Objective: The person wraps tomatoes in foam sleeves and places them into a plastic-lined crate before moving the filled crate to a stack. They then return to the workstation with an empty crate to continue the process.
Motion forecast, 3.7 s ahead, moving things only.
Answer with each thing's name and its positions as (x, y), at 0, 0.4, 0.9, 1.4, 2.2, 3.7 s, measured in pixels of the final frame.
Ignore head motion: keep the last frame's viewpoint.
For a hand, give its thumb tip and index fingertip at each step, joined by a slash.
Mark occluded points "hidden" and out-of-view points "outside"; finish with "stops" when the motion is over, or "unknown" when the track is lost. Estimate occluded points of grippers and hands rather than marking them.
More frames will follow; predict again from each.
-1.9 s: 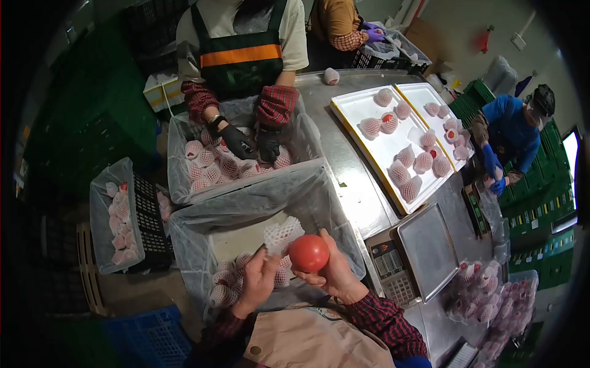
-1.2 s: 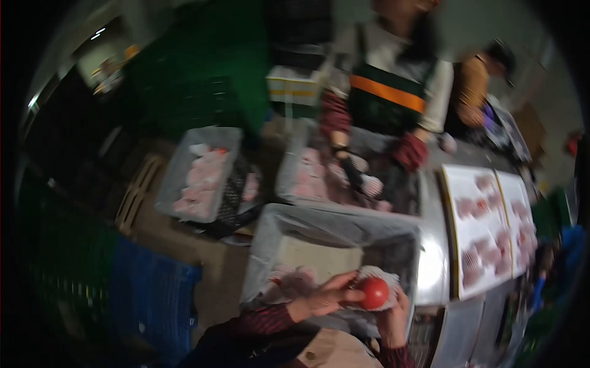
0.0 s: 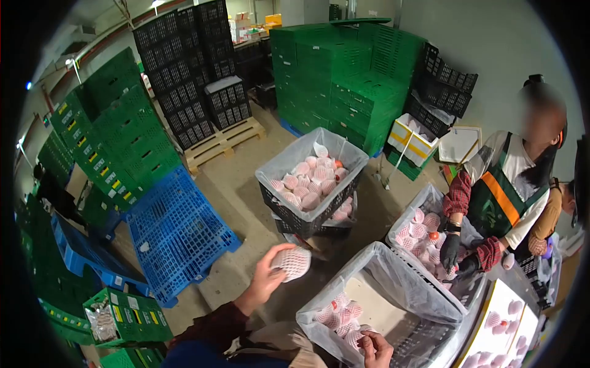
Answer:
red tomato: (291, 263) (269, 203) (305, 201) (308, 204) (308, 204) hidden
white foam net sleeve: (291, 263) (269, 203) (305, 201) (308, 204) (308, 204) hidden
foam-wrapped tomato: hidden (321, 173) (321, 173) (328, 168) (322, 153) hidden
left hand: (284, 276)/(294, 250) (261, 211)/(272, 189) (304, 204)/(317, 198) (326, 174)/(330, 160) (322, 154)/(328, 153) (347, 185)/(352, 183)
right hand: (368, 339)/(366, 334) (351, 334)/(352, 332) (338, 275)/(358, 277) (339, 281)/(347, 286) (342, 267)/(336, 276) (334, 281)/(349, 281)

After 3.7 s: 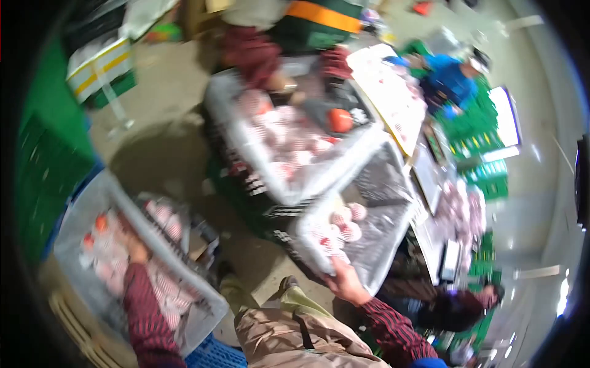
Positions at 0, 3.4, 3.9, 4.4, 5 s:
white foam net sleeve: hidden hidden hidden (430, 190) (440, 197)

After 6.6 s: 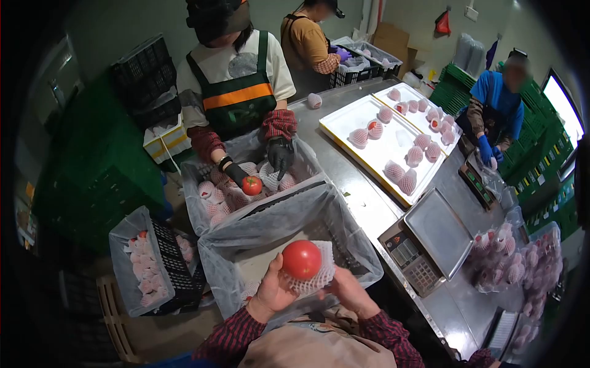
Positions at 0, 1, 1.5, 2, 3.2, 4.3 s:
red tomato: (301, 259) (294, 263) (296, 261) (299, 280) (240, 309) (143, 331)
white foam net sleeve: (315, 274) (274, 250) (273, 255) (284, 265) (240, 309) (143, 331)
left hand: (274, 252)/(303, 248) (282, 262)/(285, 249) (306, 280)/(293, 255) (272, 289)/(289, 262) (135, 357)/(135, 351) (130, 318)/(128, 312)
right hand: (328, 264)/(311, 270) (296, 281)/(305, 253) (306, 278)/(303, 267) (311, 265)/(302, 264) (242, 316)/(239, 295) (138, 337)/(145, 319)

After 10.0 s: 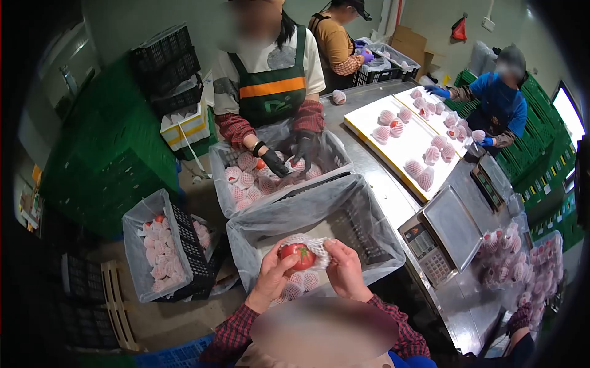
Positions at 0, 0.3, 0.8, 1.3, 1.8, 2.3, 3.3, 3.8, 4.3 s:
red tomato: (296, 257) (297, 269) (310, 264) (330, 261) (318, 267) (249, 279) (265, 287) (218, 315) (181, 334)
white foam net sleeve: (315, 250) (317, 259) (299, 243) (295, 246) (305, 248) (250, 278) (265, 287) (218, 315) (181, 334)
left hand: (296, 256)/(298, 240) (283, 273)/(300, 254) (302, 260)/(309, 251) (302, 262)/(304, 253) (312, 287)/(300, 254) (255, 284)/(237, 259) (223, 315)/(206, 289) unknown
right hand: (329, 243)/(322, 245) (327, 249)/(324, 247) (307, 283)/(326, 246) (350, 247)/(319, 257) (337, 252)/(325, 254) (270, 292)/(267, 294) (270, 292)/(267, 285) unknown

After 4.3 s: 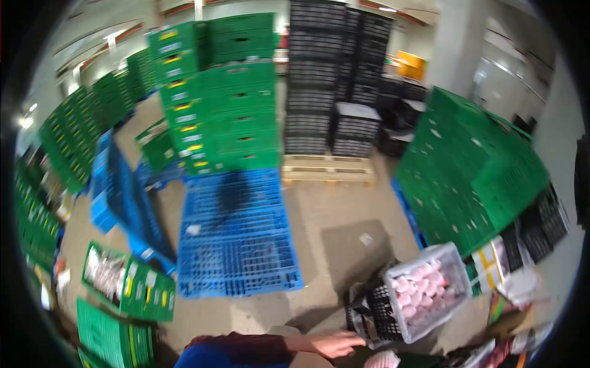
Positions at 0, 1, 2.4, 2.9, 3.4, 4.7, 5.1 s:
red tomato: (383, 361) (407, 235) hidden hidden hidden (383, 198) (420, 238)
white foam net sleeve: (383, 361) (407, 235) hidden hidden hidden (383, 198) (420, 238)
white paper sheet: (358, 110) (358, 110) (358, 110) hidden hidden (446, 268) (429, 288)
left hand: (350, 351)/(366, 343) (381, 224)/(384, 217) unknown
right hand: outside/(383, 361) (412, 227)/(412, 220) unknown

